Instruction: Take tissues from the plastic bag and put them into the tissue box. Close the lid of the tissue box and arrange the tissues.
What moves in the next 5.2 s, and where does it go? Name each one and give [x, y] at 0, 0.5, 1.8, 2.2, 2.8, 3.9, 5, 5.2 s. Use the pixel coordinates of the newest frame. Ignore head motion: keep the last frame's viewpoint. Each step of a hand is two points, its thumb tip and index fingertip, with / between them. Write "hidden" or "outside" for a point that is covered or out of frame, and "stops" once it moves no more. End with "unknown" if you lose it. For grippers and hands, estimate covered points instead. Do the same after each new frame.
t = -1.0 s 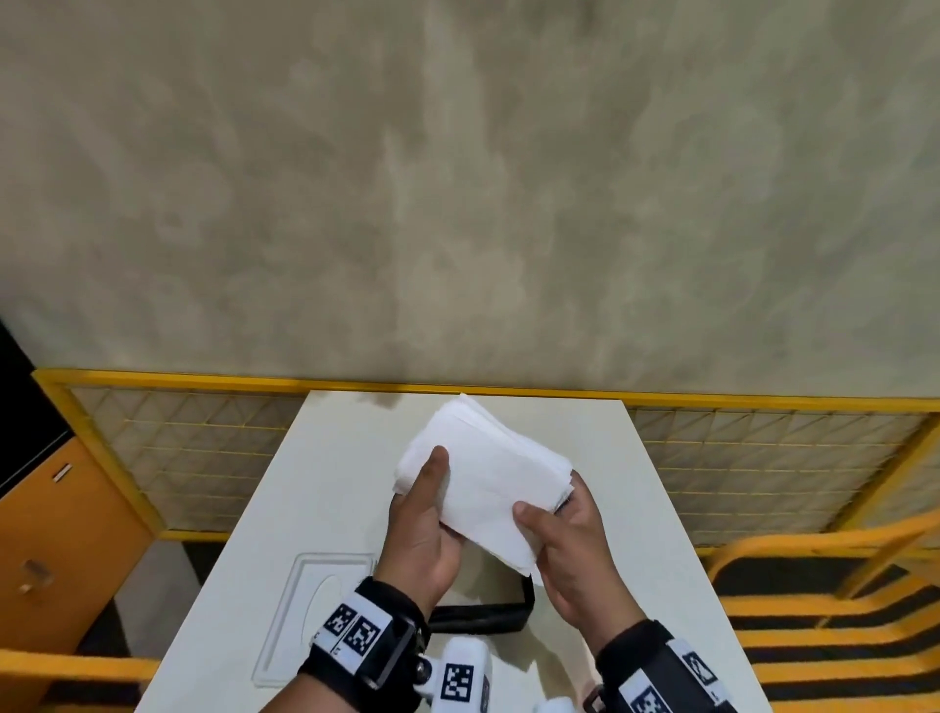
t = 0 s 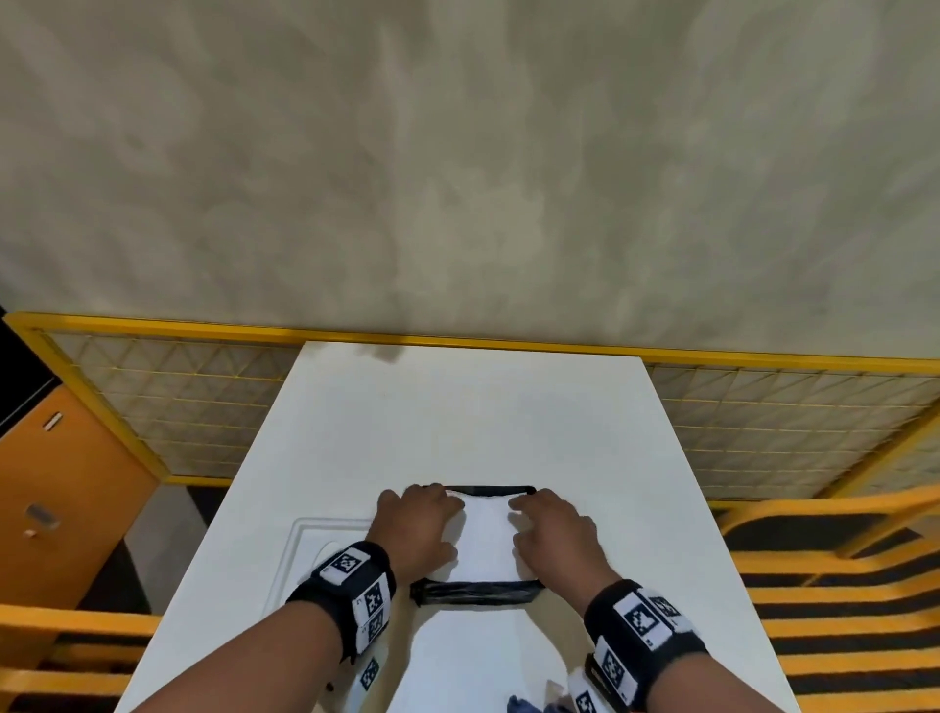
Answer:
stack of white tissues: [482, 540] [475, 539] [467, 529] stops
white tissue box lid with oval slot: [314, 566] [314, 566] [332, 547] [428, 518] [478, 531] stops
left hand: [452, 545]/[457, 501] [434, 566]/[446, 528] [301, 615]/[311, 607] [335, 483]/[353, 503] [430, 530]/[429, 511] [476, 580]/[414, 498] stops
right hand: [524, 529]/[511, 496] [529, 555]/[510, 549] [446, 614]/[429, 592] [484, 533]/[470, 525] [536, 532]/[535, 525] [537, 535]/[540, 517] [486, 544]/[482, 540] [476, 528]/[472, 530]

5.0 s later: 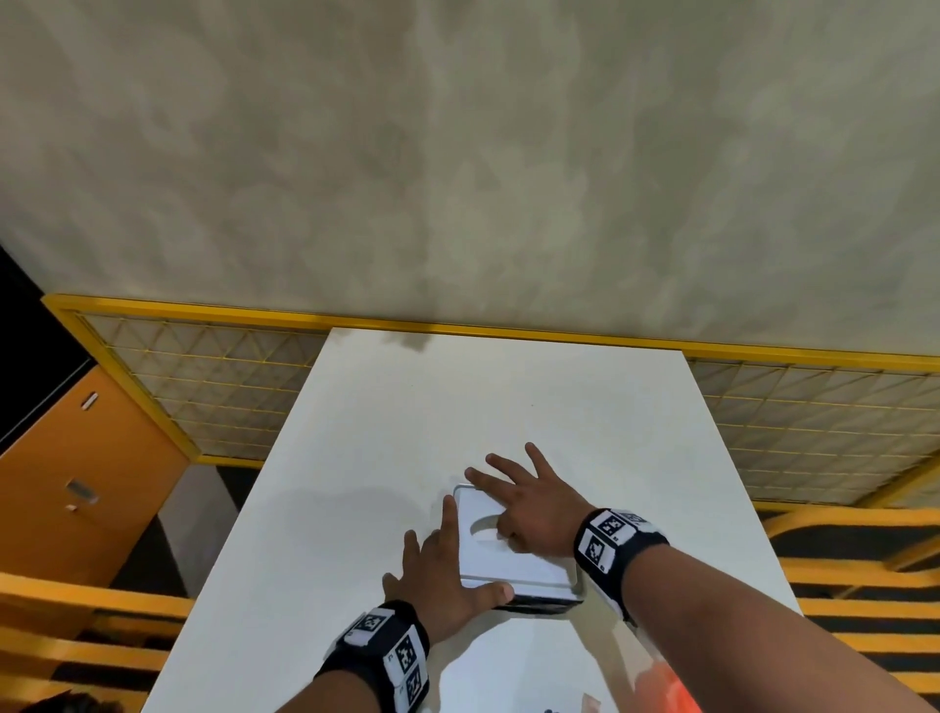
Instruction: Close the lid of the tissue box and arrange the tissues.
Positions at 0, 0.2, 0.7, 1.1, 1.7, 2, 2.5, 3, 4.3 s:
stack of white tissues: [495, 531] [497, 529] [512, 530] [511, 530] [508, 523] [508, 524] [506, 528] [509, 520] [516, 531]
left hand: [514, 586]/[443, 497] [515, 586]/[443, 496] [502, 546]/[493, 505] [504, 542]/[478, 523] [503, 532]/[478, 527] [495, 530]/[472, 525] [513, 524]/[485, 524] [519, 524]/[488, 510] [480, 535]/[460, 475]
right hand: [520, 548]/[516, 544] [510, 532]/[506, 534] [528, 505]/[520, 514] [522, 548]/[533, 524] [520, 529]/[526, 525] [521, 519]/[529, 520] [519, 520]/[512, 518] [529, 510]/[518, 511] [594, 514]/[593, 508]

